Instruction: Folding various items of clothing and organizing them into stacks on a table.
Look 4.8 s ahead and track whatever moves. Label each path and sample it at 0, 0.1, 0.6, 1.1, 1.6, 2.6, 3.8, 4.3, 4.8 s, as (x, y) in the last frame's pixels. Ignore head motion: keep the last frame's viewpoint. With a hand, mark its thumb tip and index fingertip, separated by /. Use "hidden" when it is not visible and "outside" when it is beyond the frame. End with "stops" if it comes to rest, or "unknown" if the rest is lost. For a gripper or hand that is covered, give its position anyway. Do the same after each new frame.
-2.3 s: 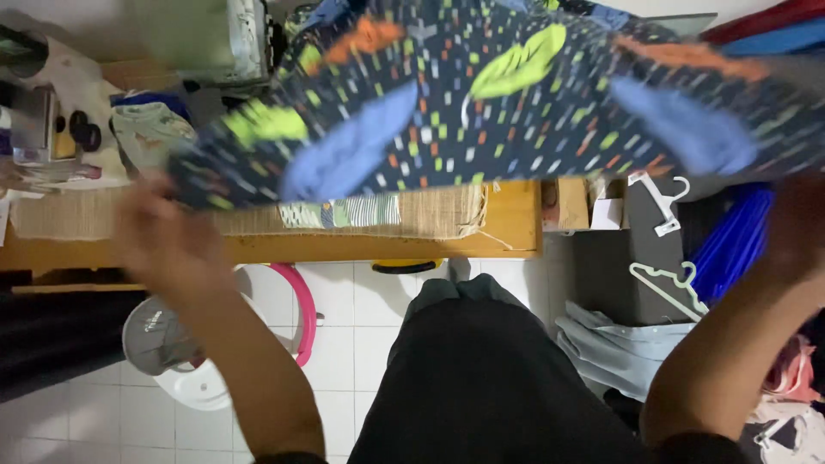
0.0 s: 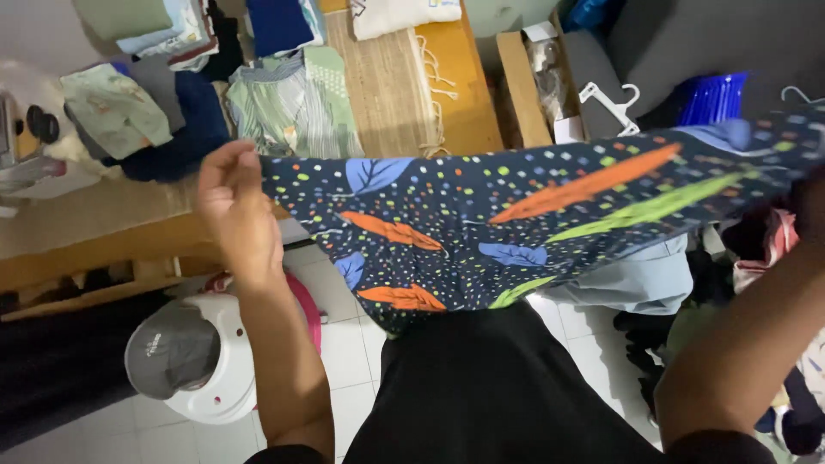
navy leaf-print garment: (483, 226) (486, 220) (483, 181) (474, 189) (472, 198) (467, 182) (483, 204) (456, 213) (470, 142)
left hand: (246, 159)/(238, 147) (266, 154)/(265, 146) (293, 167)/(290, 155) (276, 185)/(272, 173) (265, 195)/(256, 179) (476, 208)/(469, 203) (472, 224)/(468, 210) (392, 197)/(383, 184) (350, 153)/(338, 132)
right hand: (803, 98)/(812, 79) (775, 103)/(779, 88) (693, 123)/(687, 119) (686, 148)/(690, 142) (743, 162)/(757, 163) (490, 207)/(492, 204) (515, 214)/(499, 196) (551, 182)/(553, 169) (596, 96)/(605, 66)

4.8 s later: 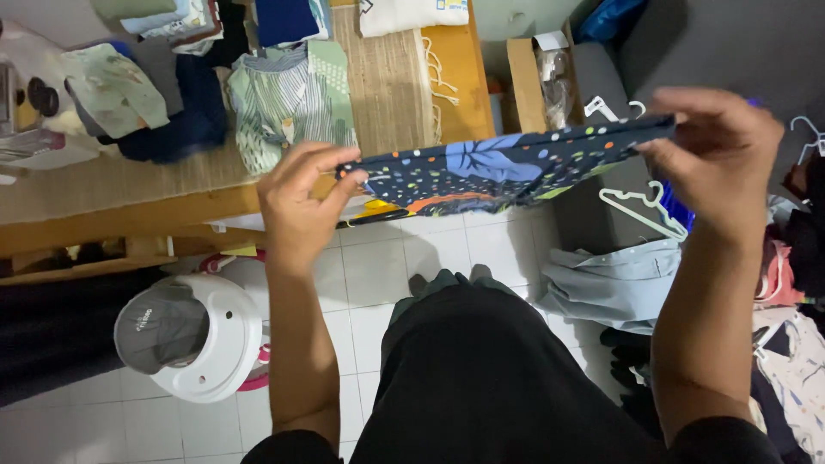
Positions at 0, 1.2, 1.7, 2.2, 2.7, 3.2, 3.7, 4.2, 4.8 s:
navy leaf-print garment: (496, 174) (457, 59) (463, 93) (478, 139) (483, 142) (475, 150) (472, 141) (469, 137) (465, 146)
left hand: (365, 170)/(355, 149) outside (373, 112)/(371, 102) (418, 221)/(416, 214) (426, 128)/(416, 123) (399, 95)/(393, 99) (387, 112)/(378, 100) (403, 128)/(392, 115) (450, 161)/(428, 128)

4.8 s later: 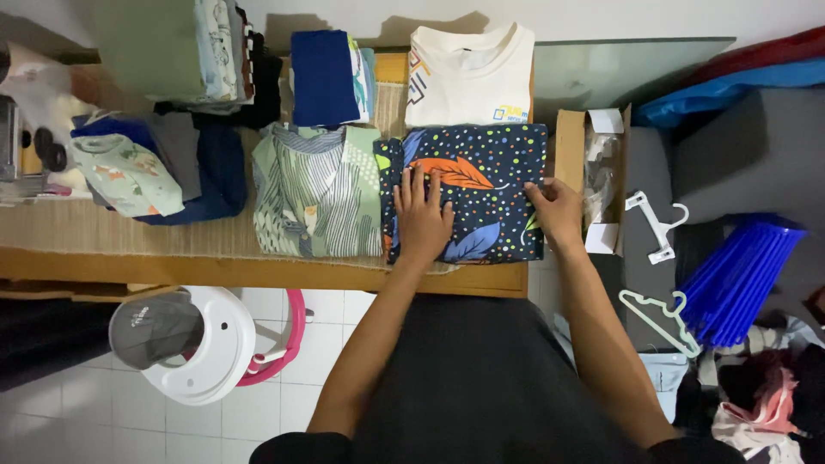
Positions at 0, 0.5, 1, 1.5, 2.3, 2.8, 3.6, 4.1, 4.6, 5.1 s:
navy leaf-print garment: (467, 193) (461, 196) (426, 202) (409, 208) (456, 206) (452, 211) (475, 190) (466, 211) (464, 229) (458, 210)
left hand: (450, 205)/(435, 170) (481, 211)/(467, 174) (386, 203)/(418, 186) (381, 204)/(399, 207) (438, 198)/(431, 177) (455, 176)/(449, 138) (454, 156)/(454, 132) (422, 257)/(432, 240) (410, 280)/(419, 263) (407, 212)/(388, 182)
right hand: (527, 185)/(531, 187) (516, 196)/(518, 193) (419, 208)/(434, 165) (421, 221)/(416, 206) (541, 193)/(505, 184) (500, 185)/(505, 179) (527, 192)/(522, 175) (533, 268)/(515, 249) (539, 291)/(531, 278) (515, 202)/(515, 204)

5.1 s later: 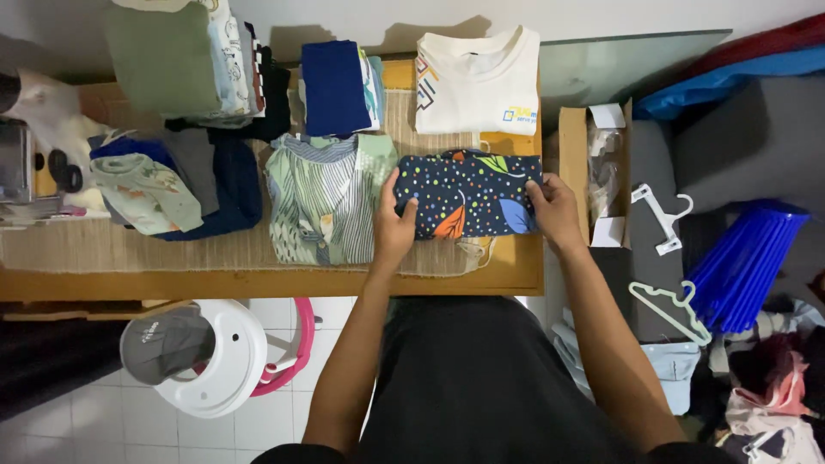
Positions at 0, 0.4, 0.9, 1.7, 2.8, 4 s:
navy leaf-print garment: (467, 195) (461, 190) (453, 185) (466, 195) (375, 217) (352, 201)
left hand: (414, 199)/(394, 168) (409, 202)/(392, 197) (401, 194)/(382, 178) (419, 221)/(416, 215) (360, 259)/(347, 229) (328, 225)/(328, 209)
right hand: (524, 185)/(524, 186) (524, 178)/(529, 178) (522, 163)/(529, 156) (481, 216)/(452, 221) (403, 224)/(397, 206) (393, 200)/(390, 184)

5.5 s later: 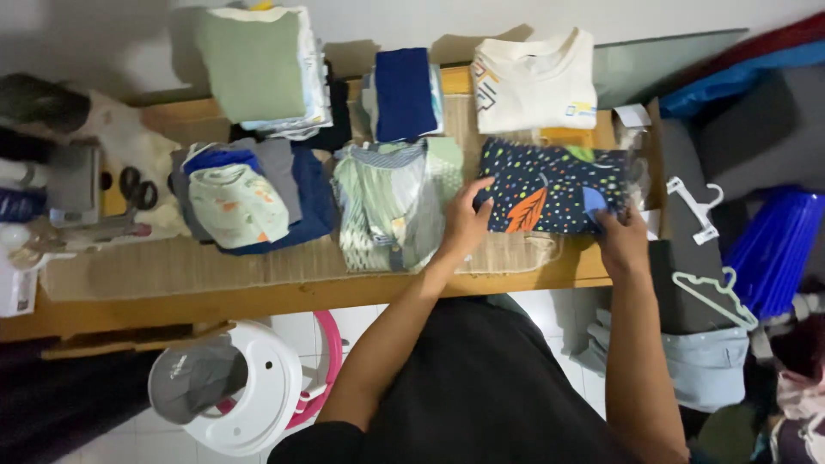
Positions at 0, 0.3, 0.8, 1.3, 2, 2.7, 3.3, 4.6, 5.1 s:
navy leaf-print garment: (552, 188) (531, 198) (520, 207) stops
green striped shirt: (396, 204) (396, 204) (369, 223) (377, 222) (375, 206) (370, 231) (363, 233) (346, 198) (350, 198)
left hand: (488, 200)/(488, 178) (457, 219)/(456, 198) (335, 250)/(320, 238) (354, 217)/(342, 222) (350, 184)/(353, 179) (354, 242)/(354, 249) (358, 253)/(352, 238) (341, 206)/(314, 177) (377, 208)/(367, 176)
right hand: (596, 211)/(607, 190) (576, 209)/(598, 189) (428, 230)/(435, 193) (428, 205)/(432, 212) (444, 167)/(439, 164) (456, 224)/(456, 225) (454, 225)/(449, 218) (438, 185)/(452, 172) (413, 204)/(412, 171)

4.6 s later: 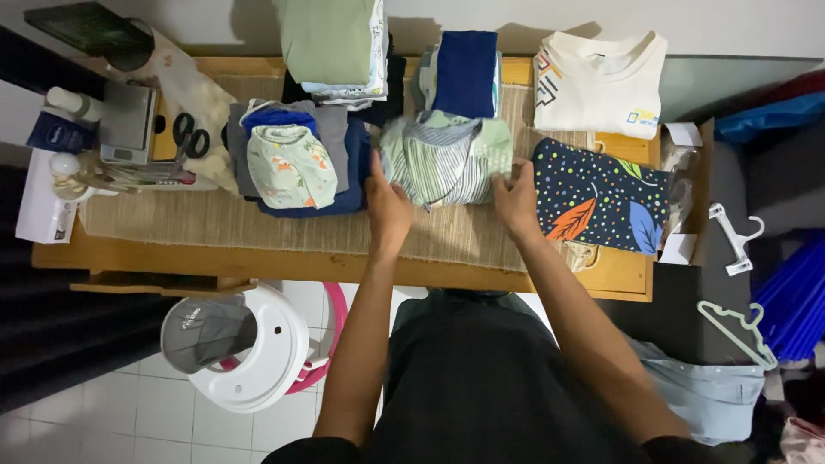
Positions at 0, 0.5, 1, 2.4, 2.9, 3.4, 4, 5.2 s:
navy leaf-print garment: (601, 196) (601, 196) (597, 216) (552, 234) (396, 164) (348, 115) stops
green striped shirt: (446, 160) (454, 158) (484, 206) (484, 206) hidden hidden hidden hidden
left hand: (397, 182)/(374, 149) (431, 188)/(425, 153) (493, 205)/(487, 180) (471, 237)/(469, 224) (345, 175)/(333, 155) (384, 142)/(375, 106) (384, 144)/(372, 115) (572, 330)/(585, 306)
right hand: (497, 171)/(512, 159) (469, 188)/(473, 153) (540, 200)/(548, 173) (604, 236)/(561, 212) (450, 187)/(453, 168) (420, 153)/(427, 115) (417, 157)/(427, 124) (587, 344)/(619, 336)

